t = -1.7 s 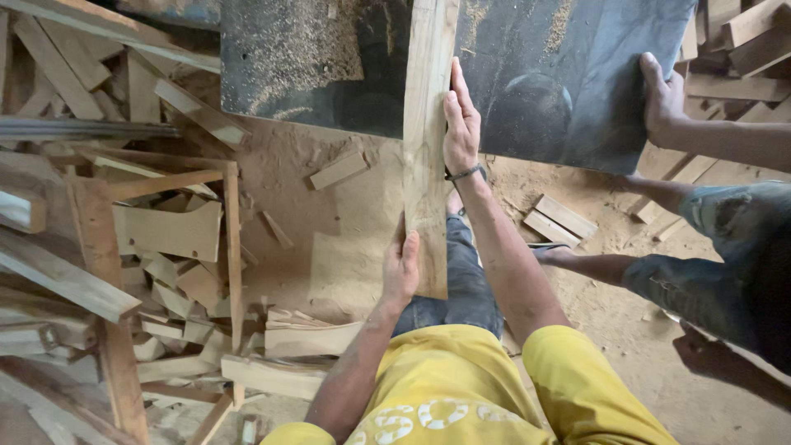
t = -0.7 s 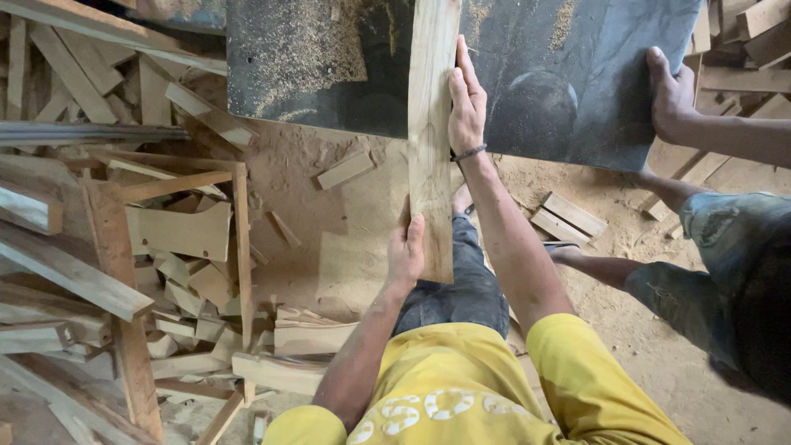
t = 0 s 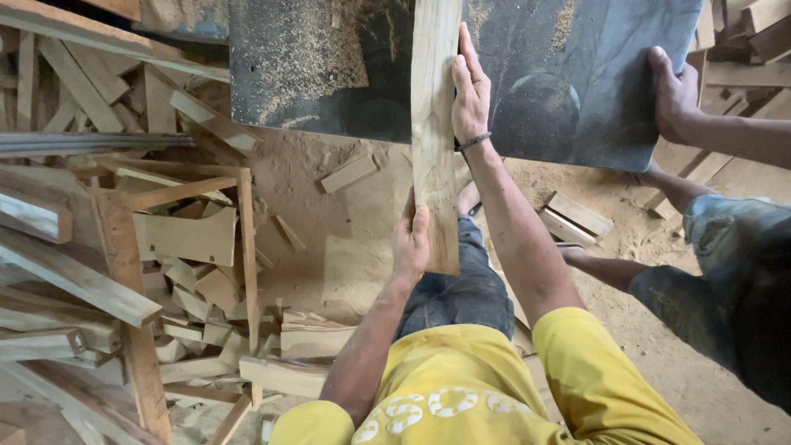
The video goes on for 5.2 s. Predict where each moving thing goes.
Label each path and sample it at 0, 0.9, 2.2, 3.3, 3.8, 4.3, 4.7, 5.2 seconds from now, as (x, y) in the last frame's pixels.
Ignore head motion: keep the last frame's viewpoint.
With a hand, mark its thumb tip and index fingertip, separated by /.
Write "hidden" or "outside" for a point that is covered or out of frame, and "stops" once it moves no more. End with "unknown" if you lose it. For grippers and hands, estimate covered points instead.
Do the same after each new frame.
curved pale wooden plank: (434, 130) (437, 111) (435, 108) (435, 94) (435, 82) (436, 66) (436, 64) (436, 55)
left hand: (422, 210)/(419, 190) (428, 200)/(425, 178) (423, 174)/(425, 155) (423, 150)/(427, 145) (422, 136)/(425, 120) (461, 186)/(407, 138) (463, 176)/(408, 128) (464, 165)/(409, 112)
right hand: (458, 61)/(465, 30) (458, 150)/(463, 116) (456, 121)/(462, 86) (458, 90)/(467, 57) (456, 80)/(463, 48) (457, 75)/(465, 42) (464, 70)/(466, 37) (461, 81)/(464, 46)

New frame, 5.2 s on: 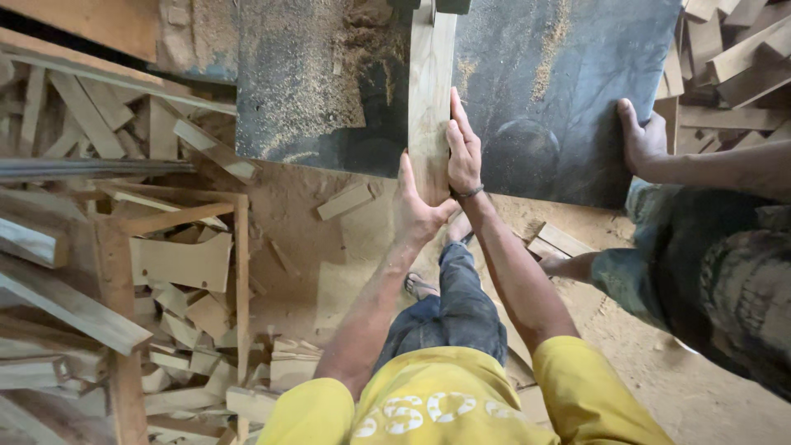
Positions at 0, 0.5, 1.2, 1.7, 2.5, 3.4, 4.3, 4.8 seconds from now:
curved pale wooden plank: (429, 101) (430, 95) (427, 91) (428, 88) (428, 77) (427, 81) (428, 68) (428, 64)
left hand: (454, 200)/(404, 151) (453, 190)/(402, 141) (450, 186)/(398, 137) (448, 174)/(399, 124) (450, 157)/(401, 107) (445, 164)/(399, 111) (450, 138)/(403, 89) (451, 130)/(403, 78)
right hand: (451, 124)/(454, 93) (451, 113)/(456, 81) (448, 108)/(454, 76) (450, 96)/(456, 65) (453, 78)/(458, 48) (449, 85)/(456, 56) (451, 52)/(459, 19) (452, 36)/(460, 6)

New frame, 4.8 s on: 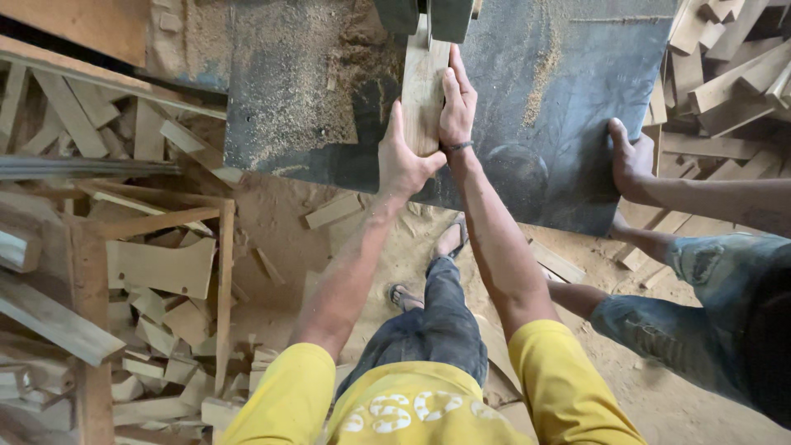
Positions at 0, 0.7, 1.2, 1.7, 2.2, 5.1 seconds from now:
curved pale wooden plank: (423, 87) (424, 79) (424, 77) (426, 69) (424, 77) (427, 55)
left hand: (442, 152)/(397, 99) (443, 134)/(399, 80) (442, 128)/(400, 73) (445, 113)/(401, 55) (413, 118)/(403, 83) (397, 65)/(402, 54)
right hand: (447, 61)/(456, 31) (450, 41)/(439, 23) (449, 36)/(446, 12) (453, 13)/outside outside/(442, 2) unknown

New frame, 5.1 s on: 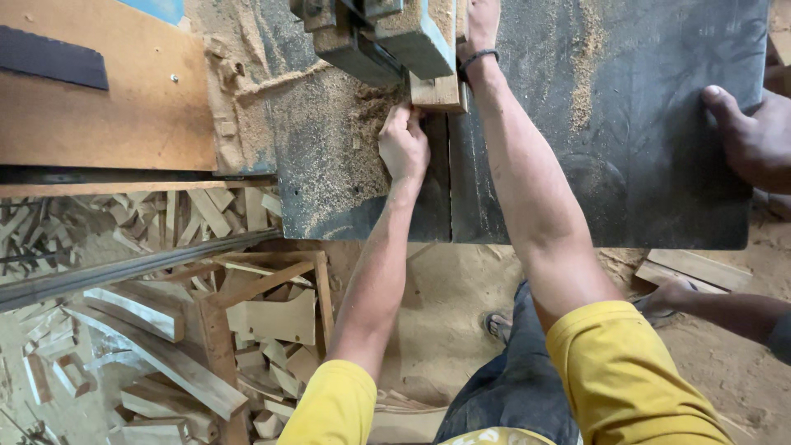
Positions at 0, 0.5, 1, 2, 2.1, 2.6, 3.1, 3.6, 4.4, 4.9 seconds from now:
curved pale wooden plank: (440, 87) (444, 74) (456, 23) (373, 156) (376, 180) (395, 330) (449, 313) (457, 267) (461, 256) (458, 249)
thick curved wooden piece: hidden hidden hidden (513, 48) (505, 93) (548, 228) stops
left hand: (411, 107)/(413, 94) (410, 84)/(411, 78) (368, 50)/(372, 42) (377, 245)/(365, 238) (392, 304)/(377, 293) outside/(406, 419) (451, 392)/(447, 365) (449, 351)/(456, 329) (452, 348)/(466, 325) (448, 349)/(458, 326)

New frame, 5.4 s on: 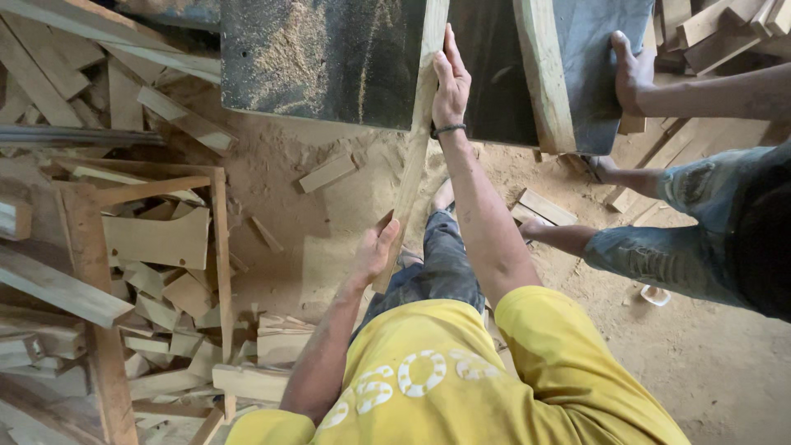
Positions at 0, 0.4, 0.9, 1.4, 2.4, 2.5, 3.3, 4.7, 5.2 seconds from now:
curved pale wooden plank: (418, 138) (419, 138) (418, 138) (420, 135) (422, 126) (423, 126) (426, 116) (426, 98) (424, 98)
left hand: (395, 223)/(399, 211) (397, 223)/(403, 212) (398, 219)/(403, 210) (398, 213)/(403, 208) (403, 199)/(411, 198) (405, 198)/(412, 198) (411, 180)/(418, 181) (411, 168)/(417, 170) (407, 172)/(414, 171)
right hand: (439, 48)/(451, 15) (439, 46)/(450, 16) (440, 41)/(451, 9) (441, 33)/(450, 2) (443, 13)/outside (444, 12)/outside outside outside outside

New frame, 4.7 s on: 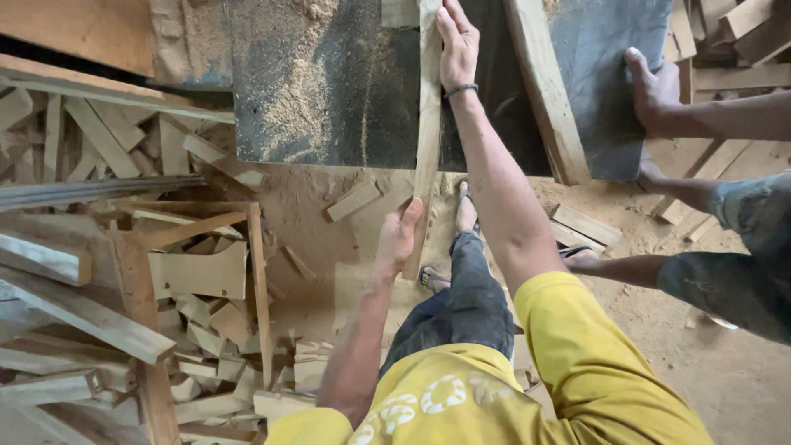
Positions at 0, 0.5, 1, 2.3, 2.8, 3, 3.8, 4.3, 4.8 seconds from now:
left hand: (416, 208)/(425, 206) (413, 212)/(422, 208) (411, 208)/(422, 211) (410, 202)/(420, 199) (409, 199)/(420, 200) (408, 197)/(418, 198) (412, 188)/(424, 195) (410, 188)/(422, 189) (409, 192)/(420, 189)
right hand: (438, 7)/outside (439, 18)/outside (436, 13)/outside outside outside outside outside outside outside

